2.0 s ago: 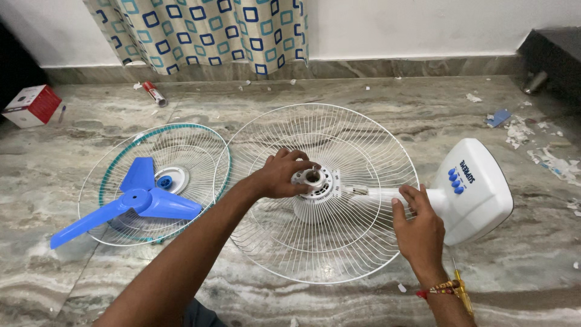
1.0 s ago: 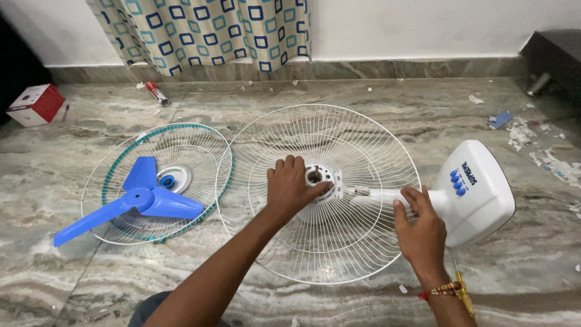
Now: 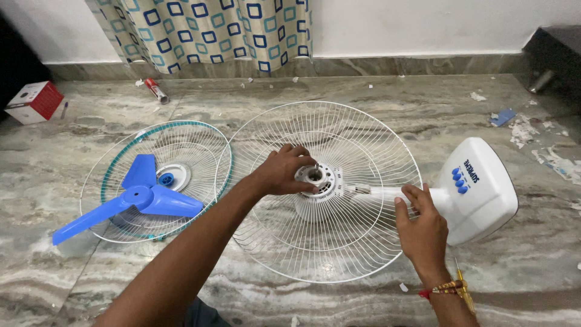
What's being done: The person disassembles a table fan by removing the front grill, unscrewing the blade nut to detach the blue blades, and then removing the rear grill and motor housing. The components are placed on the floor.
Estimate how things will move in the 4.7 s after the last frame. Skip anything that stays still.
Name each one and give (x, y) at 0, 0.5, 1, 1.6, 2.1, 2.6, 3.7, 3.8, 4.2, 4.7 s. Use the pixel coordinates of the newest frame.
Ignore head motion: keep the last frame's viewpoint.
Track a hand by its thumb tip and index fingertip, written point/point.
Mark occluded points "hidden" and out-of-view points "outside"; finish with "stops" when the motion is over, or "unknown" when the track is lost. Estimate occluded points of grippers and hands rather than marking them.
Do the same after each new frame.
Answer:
left hand: (315, 195)/(313, 168) (330, 188)/(302, 172) (293, 173)/(292, 169) (310, 190)/(315, 161) (328, 187)/(303, 175) (309, 197)/(304, 165) (322, 195)/(304, 175) (328, 191)/(304, 176) (320, 196)/(303, 167) (315, 194)/(316, 158)

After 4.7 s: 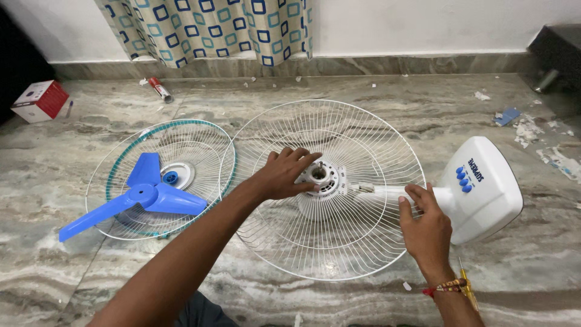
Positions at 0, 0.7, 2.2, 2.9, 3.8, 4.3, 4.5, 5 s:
left hand: (318, 191)/(319, 155) (335, 182)/(307, 169) (337, 182)/(309, 171) (320, 193)/(323, 163) (331, 193)/(315, 170) (323, 190)/(327, 159) (323, 189)/(325, 166) (338, 177)/(309, 167)

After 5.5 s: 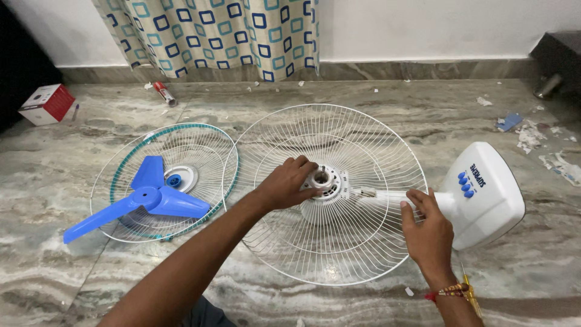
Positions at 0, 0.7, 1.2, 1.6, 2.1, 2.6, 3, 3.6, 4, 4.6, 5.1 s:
left hand: (320, 196)/(316, 169) (325, 193)/(319, 169) (338, 189)/(308, 175) (322, 198)/(317, 164) (327, 194)/(316, 170) (336, 191)/(303, 175) (322, 197)/(321, 165) (338, 190)/(316, 176) (332, 191)/(311, 176) (322, 196)/(319, 167) (332, 195)/(314, 176)

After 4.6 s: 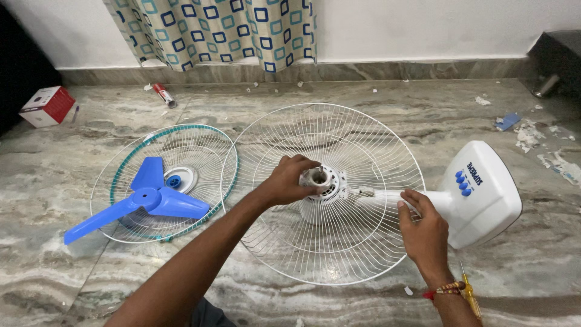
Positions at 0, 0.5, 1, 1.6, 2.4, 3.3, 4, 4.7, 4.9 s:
left hand: (320, 196)/(317, 168) (330, 195)/(313, 176) (331, 191)/(302, 182) (328, 197)/(320, 171) (326, 198)/(323, 171) (332, 191)/(306, 173) (324, 192)/(317, 171) (325, 189)/(304, 171) (324, 196)/(314, 161)

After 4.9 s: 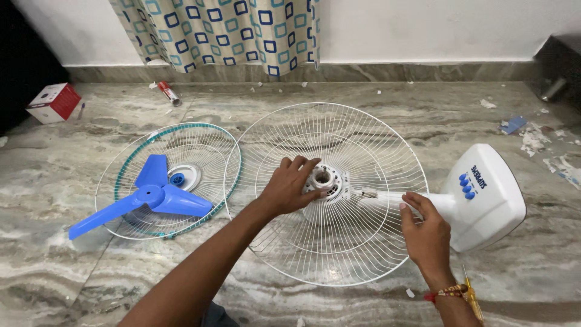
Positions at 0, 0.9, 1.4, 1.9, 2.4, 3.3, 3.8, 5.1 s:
left hand: (327, 196)/(318, 162) (325, 197)/(306, 182) (325, 198)/(329, 171) (340, 189)/(309, 172) (327, 190)/(315, 160) (344, 189)/(308, 177) (324, 197)/(326, 167) (326, 196)/(323, 159)

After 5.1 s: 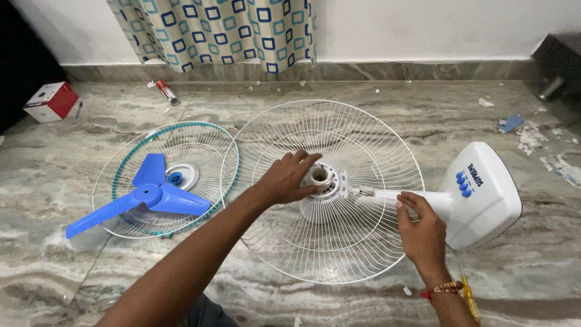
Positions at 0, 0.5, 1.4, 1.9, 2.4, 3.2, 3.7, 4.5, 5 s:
white plastic grill lock nut: (318, 175) (318, 175) (318, 174) (318, 177) (315, 174) (259, 179) (198, 180) (164, 174) (181, 169)
left hand: (323, 193)/(320, 156) (335, 189)/(310, 167) (326, 190)/(313, 171) (331, 192)/(311, 175) (325, 186)/(309, 171) (271, 189)/(256, 169) (210, 193)/(190, 169) (171, 181)/(153, 169) (188, 177)/(177, 164)
right hand: (399, 206)/(403, 197) (398, 205)/(403, 195) (398, 206)/(402, 197) (397, 206)/(400, 197) (407, 198)/(410, 186) (364, 206)/(367, 188) (339, 218)/(348, 191) (329, 198)/(353, 152) (339, 204)/(355, 151)

